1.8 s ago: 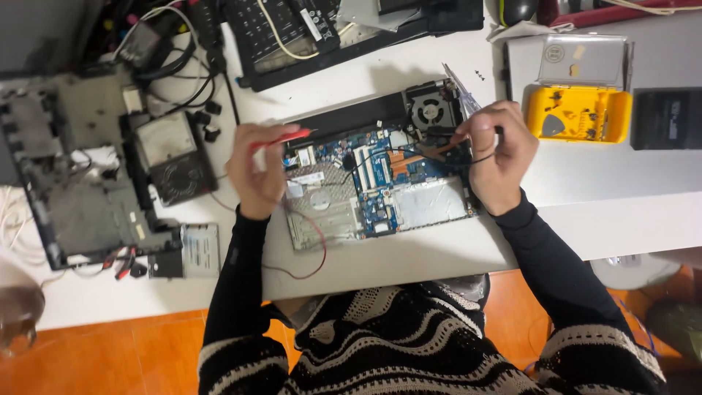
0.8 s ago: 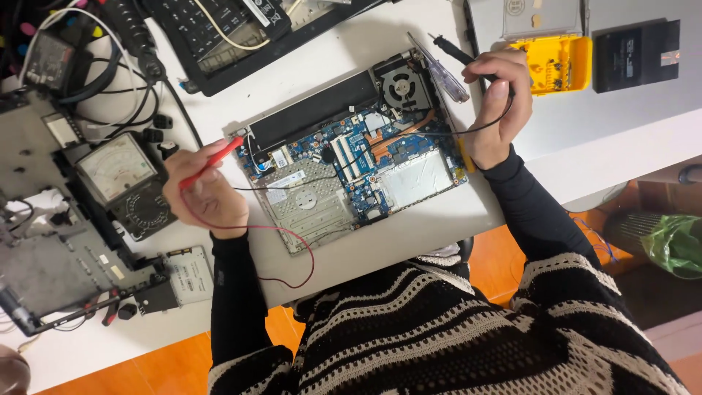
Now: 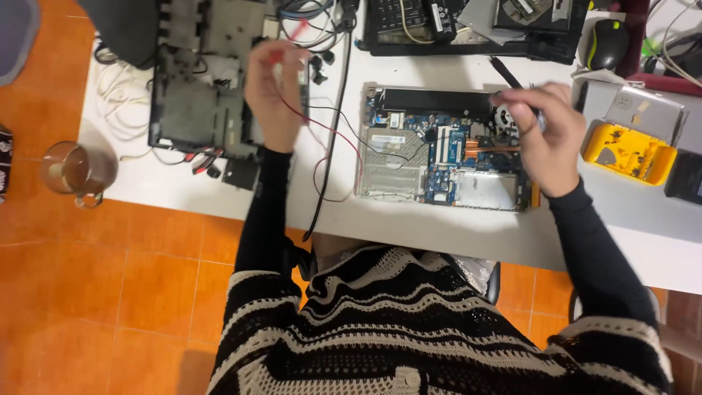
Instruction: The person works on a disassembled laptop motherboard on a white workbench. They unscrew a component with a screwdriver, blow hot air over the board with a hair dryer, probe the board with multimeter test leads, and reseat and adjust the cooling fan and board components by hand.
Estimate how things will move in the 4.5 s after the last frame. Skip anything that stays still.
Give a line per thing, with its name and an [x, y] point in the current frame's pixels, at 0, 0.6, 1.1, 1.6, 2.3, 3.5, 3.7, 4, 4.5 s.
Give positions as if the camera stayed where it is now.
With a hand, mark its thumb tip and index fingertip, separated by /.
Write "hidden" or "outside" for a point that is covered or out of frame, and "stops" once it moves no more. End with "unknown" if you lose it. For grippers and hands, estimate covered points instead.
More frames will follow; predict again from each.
red multimeter probe: [287, 44] [136, 63] [242, 58] [255, 74] stops
black multimeter probe: [507, 75] hidden hidden [255, 62] stops
left hand: [290, 58]/[288, 50] [147, 75]/[137, 51] [236, 69]/[233, 54] [317, 137]/[315, 118] [423, 164]/[424, 137] [424, 168]/[422, 155] stops
right hand: [514, 101]/[510, 92] [305, 13]/[309, 19] [273, 75]/[250, 33] [499, 95]/[493, 86] [449, 156]/[451, 149] [436, 163]/[438, 156] stops

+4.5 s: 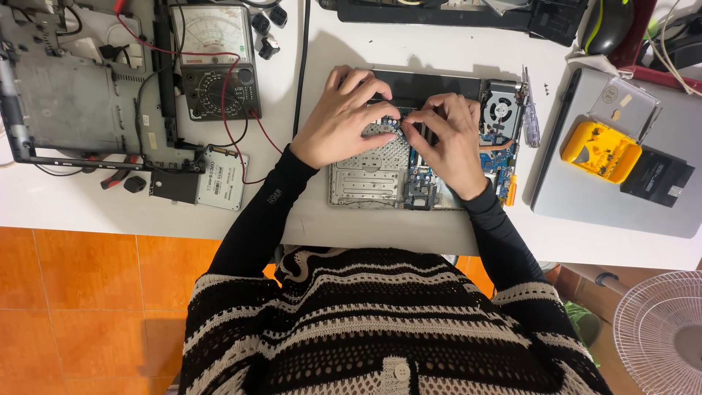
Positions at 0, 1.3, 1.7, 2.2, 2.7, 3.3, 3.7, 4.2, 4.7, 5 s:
laptop cooling fan: [501, 111] [501, 111] [501, 111] [519, 97] [520, 96] [517, 98] [508, 98] [513, 105] stops
left hand: [395, 138]/[387, 120] [392, 141]/[388, 119] [396, 132]/[401, 120] [450, 132]/[453, 108] [466, 143]/[475, 103] [383, 175]/[371, 141] [370, 175]/[360, 145] [393, 168]/[389, 143] [472, 128]/[484, 106] [463, 119]/[480, 109]
right hand: [404, 130]/[410, 121] [427, 129]/[434, 114] [544, 113]/[551, 103] [490, 128]/[491, 117] [492, 128]/[494, 115] [487, 127]/[491, 117] [482, 129]/[487, 120] [495, 117]/[499, 102] [502, 114]/[508, 102] [502, 115]/[507, 103]

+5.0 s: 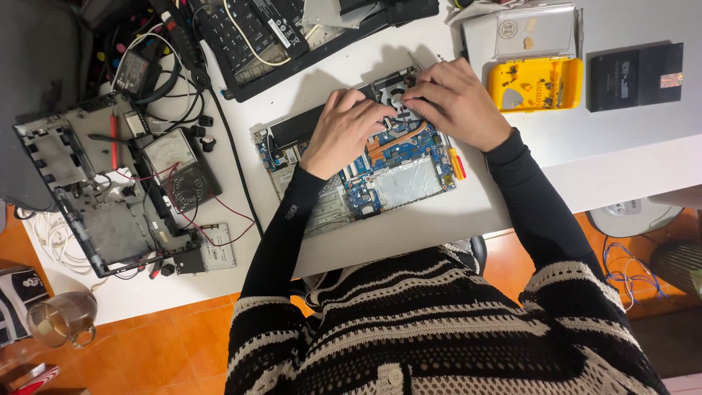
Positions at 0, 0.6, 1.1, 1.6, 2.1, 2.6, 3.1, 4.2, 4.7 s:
left hand: [383, 127]/[391, 113] [370, 127]/[379, 121] [369, 135]/[381, 124] [375, 135]/[372, 124] [376, 136]/[374, 125] [382, 134]/[372, 126] [380, 133]/[374, 126] [382, 132]/[374, 126] [378, 131]/[376, 118]

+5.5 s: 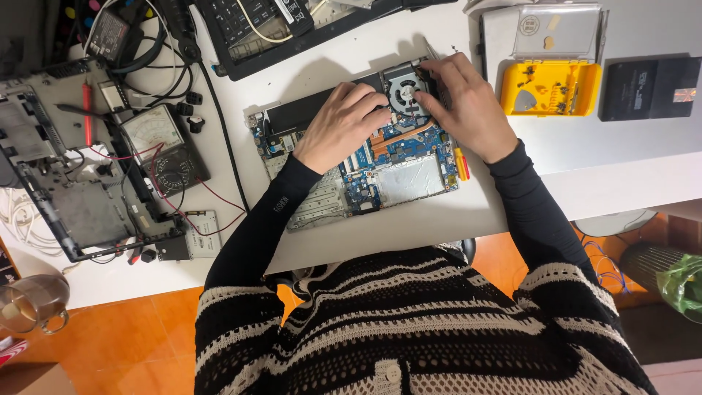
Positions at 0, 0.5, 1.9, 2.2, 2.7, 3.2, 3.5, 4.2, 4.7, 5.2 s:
left hand: [375, 123]/[382, 115] [390, 128]/[383, 120] [352, 135]/[343, 119] [346, 198]/[331, 176] [345, 222]/[323, 202] [344, 219]/[328, 202] [346, 219]/[328, 200] [355, 222]/[330, 194] stops
right hand: [418, 97]/[425, 66] [417, 99]/[422, 66] [415, 99]/[417, 73] [420, 97]/[418, 81] [379, 116]/[378, 105] [384, 119]/[382, 115] [380, 122]/[382, 115] [382, 121]/[384, 113] [376, 124]/[379, 115] [379, 125]/[378, 111]

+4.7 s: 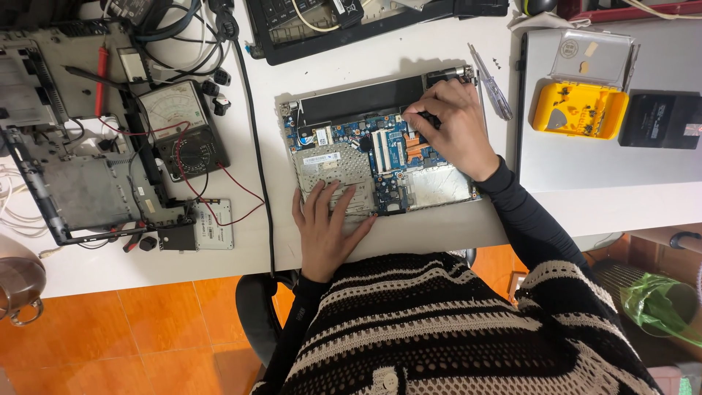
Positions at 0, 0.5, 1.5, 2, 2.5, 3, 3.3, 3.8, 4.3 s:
left hand: [372, 218]/[352, 190] [370, 217]/[350, 188] [374, 220]/[319, 182] [374, 218]/[320, 182] [374, 218]/[322, 193] [375, 212]/[322, 186] [363, 136]/[354, 136] [402, 107]/[385, 100] [401, 100]/[384, 96]
right hand: [406, 121]/[411, 112] [411, 122]/[412, 108] [406, 121]/[412, 112] [409, 124]/[412, 113] [408, 122]/[412, 112] [422, 105]/[420, 90] [483, 58]/[475, 45] [487, 51]/[484, 40] [493, 48]/[489, 37]

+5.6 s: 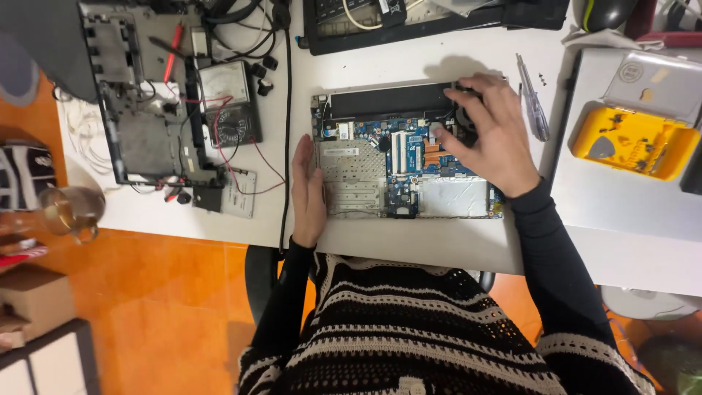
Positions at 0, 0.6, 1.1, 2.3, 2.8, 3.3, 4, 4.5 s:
open laptop with blue motherboard: [406, 151] [405, 153] [415, 147] [419, 142] [413, 130] [405, 118] [401, 116] [397, 117]
left hand: [316, 172]/[303, 138] [326, 152]/[303, 120] [282, 86]/[290, 61] [298, 94]/[298, 87] [295, 92]/[297, 87] [296, 94]/[297, 91] [345, 121]/[337, 89] [353, 129]/[352, 99]
right hand: [443, 129]/[453, 94] [435, 130]/[435, 109] [443, 116]/[456, 80] [503, 75]/[516, 66] [502, 76]/[512, 66] [493, 79]/[499, 62] [472, 91]/[475, 66] [438, 85]/[443, 66]

